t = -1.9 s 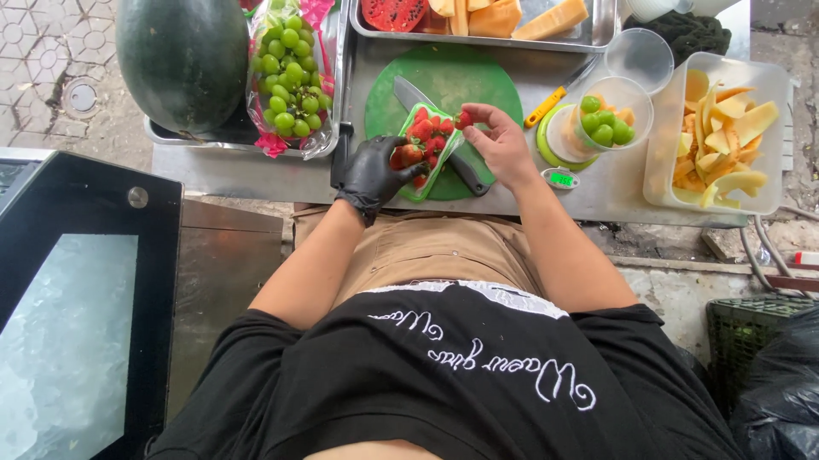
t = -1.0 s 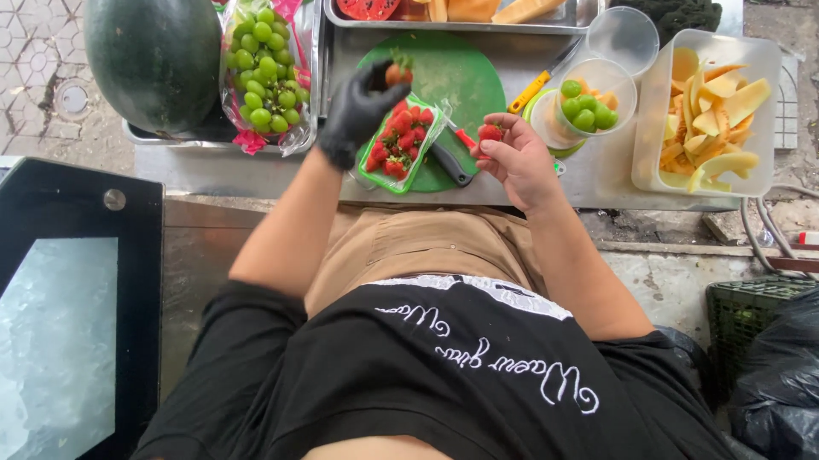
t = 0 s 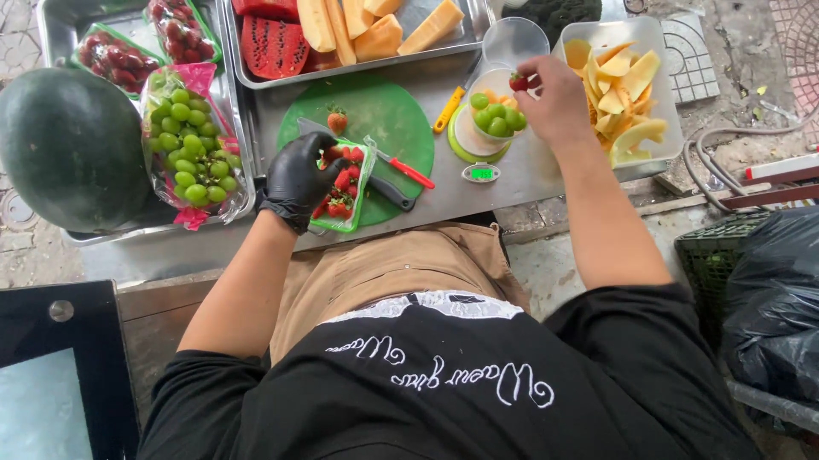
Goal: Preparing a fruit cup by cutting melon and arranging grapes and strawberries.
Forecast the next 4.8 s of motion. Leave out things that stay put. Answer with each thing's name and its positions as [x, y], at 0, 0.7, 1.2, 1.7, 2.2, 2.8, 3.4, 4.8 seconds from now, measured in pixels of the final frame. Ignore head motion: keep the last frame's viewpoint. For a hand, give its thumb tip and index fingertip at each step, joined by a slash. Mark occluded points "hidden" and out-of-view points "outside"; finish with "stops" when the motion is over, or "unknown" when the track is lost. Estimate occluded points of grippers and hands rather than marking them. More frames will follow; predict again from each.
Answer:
red strawberry: [518, 82] [502, 93] [493, 93] [502, 80] [513, 103] stops
red strawberry: hidden [404, 144] [427, 145] [415, 149] [438, 151] [510, 77] [481, 92] hidden
left hand: [346, 163]/[336, 143] [403, 149]/[406, 131] [422, 147]/[430, 134] [408, 151]/[418, 137] [430, 154]/[439, 138] [448, 130]/[447, 115] [309, 148]/[315, 131] [411, 119]/[408, 94]
right hand: [514, 93]/[520, 67] [506, 93]/[508, 84] [498, 100]/[489, 86] [506, 90]/[507, 79] [522, 104]/[523, 84] [505, 98]/[503, 70] [503, 74]/[502, 65] [473, 100]/[476, 81]

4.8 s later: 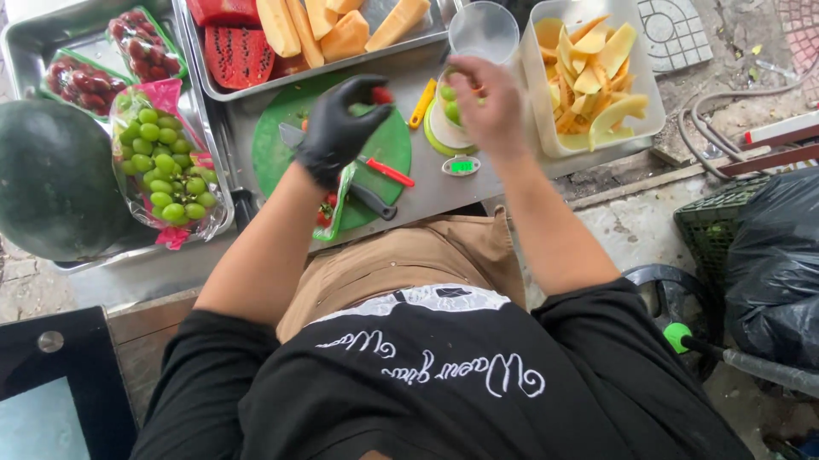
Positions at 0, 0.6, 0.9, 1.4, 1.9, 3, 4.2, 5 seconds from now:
red strawberry: [381, 96] [467, 76] [468, 75] [468, 73] [463, 78] hidden [465, 80] [465, 80]
red strawberry: hidden hidden hidden hidden hidden hidden [311, 166] [503, 56]
left hand: [390, 109]/[384, 84] [470, 76]/[472, 64] [473, 76]/[466, 71] [474, 76]/[476, 64] [462, 80]/[477, 72] [465, 81]/[458, 71] [301, 182]/[301, 171] [351, 139]/[346, 108]
right hand: [451, 83]/[452, 62] [493, 86]/[489, 70] [493, 83]/[491, 69] [496, 84]/[491, 69] [500, 72]/[487, 65] [487, 81]/[476, 70] [329, 169]/[311, 167] [498, 71]/[500, 49]

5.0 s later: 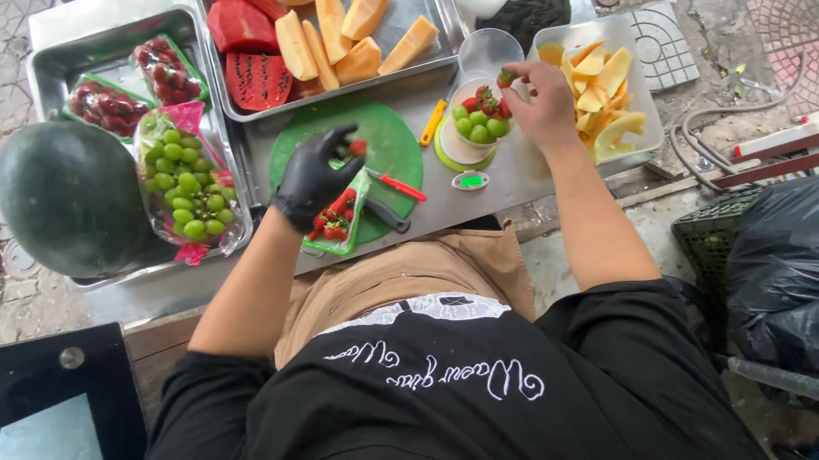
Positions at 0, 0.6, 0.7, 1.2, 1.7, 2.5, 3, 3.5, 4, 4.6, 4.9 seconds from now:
red strawberry: [505, 79] [488, 86] [488, 86] [488, 86] [497, 62] [490, 87] [489, 88] [486, 93] [489, 87] [490, 97] [490, 97]
red strawberry: [357, 148] [470, 87] [471, 86] [476, 80] hidden hidden [474, 70] [472, 76] [468, 79] [483, 65] [474, 76]
left hand: [362, 159]/[356, 130] [464, 82]/[472, 80] [465, 80]/[467, 80] [470, 89]/[469, 56] [468, 97]/[465, 85] [470, 84]/[469, 68] [471, 73]/[472, 62] [466, 79]/[470, 67] [462, 89]/[465, 72] [461, 105]/[467, 89] [455, 105]/[452, 103]
right hand: [501, 93]/[502, 73] [515, 89]/[508, 73] [515, 90]/[508, 74] [510, 92]/[506, 74] [494, 77]/[489, 47] [487, 97]/[486, 81] [487, 96]/[486, 83] [484, 102]/[488, 82] [469, 93]/[471, 65] [487, 68]/[480, 55] [482, 77]/[477, 58]

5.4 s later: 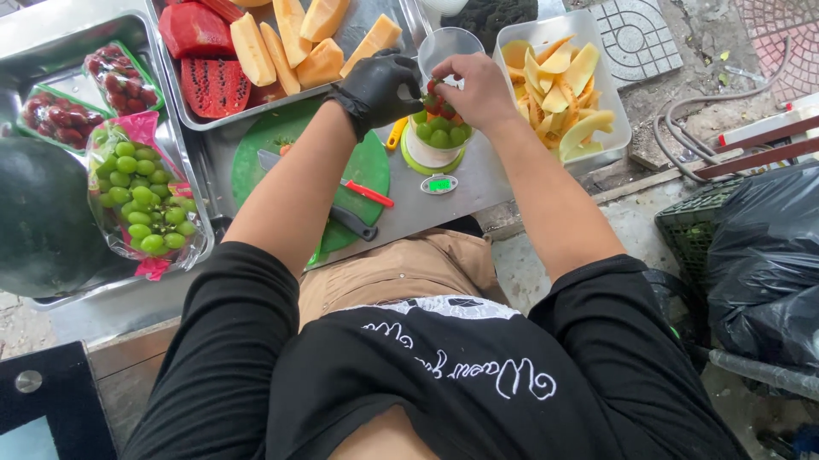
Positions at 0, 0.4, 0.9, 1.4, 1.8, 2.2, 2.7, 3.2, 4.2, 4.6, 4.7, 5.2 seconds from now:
red strawberry: [434, 87] [437, 78] [438, 86] [440, 77] [434, 90] [435, 91] [412, 94] [426, 67] [431, 99] [430, 104] [429, 95] [429, 95]
left hand: [420, 106]/[414, 96] [430, 112]/[428, 106] [431, 106]/[428, 103] [427, 111]/[421, 107] [423, 107]/[420, 107] [422, 108]/[418, 106] [399, 93]/[403, 88] [414, 71]/[423, 65] [424, 107]/[416, 94] [422, 108]/[418, 97] [422, 108]/[417, 96] [422, 106]/[421, 81]
right hand: [437, 86]/[437, 72] [443, 80]/[444, 66] [440, 88]/[437, 72] [439, 85]/[438, 51] [444, 94]/[435, 72] [443, 91]/[438, 73] [438, 97]/[429, 89] [435, 77]/[430, 53] [440, 108]/[433, 91] [436, 110]/[426, 97] [444, 104]/[435, 88] [457, 103]/[441, 91]

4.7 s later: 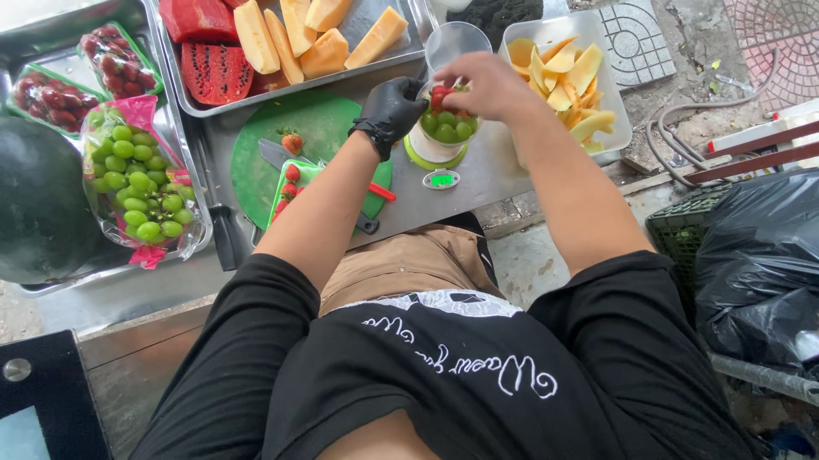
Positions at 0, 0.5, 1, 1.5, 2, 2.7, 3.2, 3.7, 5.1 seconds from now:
left hand: [427, 102]/[422, 89] [428, 100]/[428, 74] [428, 105]/[431, 89] [428, 104]/[429, 87] [421, 99]/[421, 79] [398, 103]/[398, 83] [395, 106]/[395, 86] [322, 99]/[316, 79] [275, 151]/[273, 139]
right hand: [450, 99]/[443, 82] [463, 99]/[448, 85] [469, 96]/[473, 84] [466, 92]/[463, 82] [473, 111]/[469, 98] [471, 111]/[477, 92] [474, 107]/[474, 94] [471, 70]/[469, 58] [470, 76]/[480, 58]

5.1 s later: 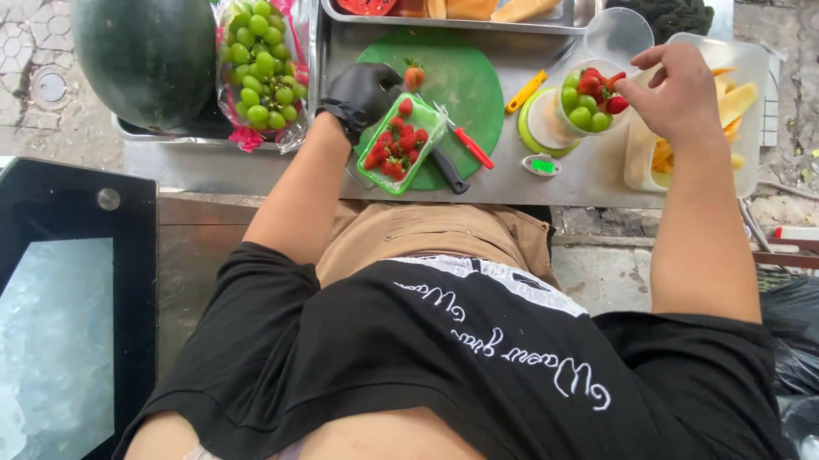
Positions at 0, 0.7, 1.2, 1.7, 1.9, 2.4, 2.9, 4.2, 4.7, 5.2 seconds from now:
red strawberry: hidden [417, 132] [561, 119] [610, 79] [613, 80] [621, 89] [621, 89] hidden hidden hidden
red strawberry: hidden hidden hidden hidden hidden hidden [416, 146] [600, 111] [595, 96] [595, 96]
left hand: [396, 92]/[397, 80] [419, 139]/[414, 125] [509, 174]/[533, 117] [494, 172]/[517, 135] [493, 166]/[511, 133] [419, 134]/[420, 105] [413, 157]/[422, 141] [488, 161]/[499, 158] [456, 169]/[465, 162] [313, 131]/[323, 120]
right hand: [622, 89]/[640, 75] [511, 178]/[515, 164] [562, 131]/[563, 110] [605, 82]/[618, 77] [603, 79]/[622, 81] [656, 83]/[663, 78] [651, 116]/[655, 110] [603, 120]/[599, 108] [606, 84]/[621, 66] [604, 70]/[605, 51]

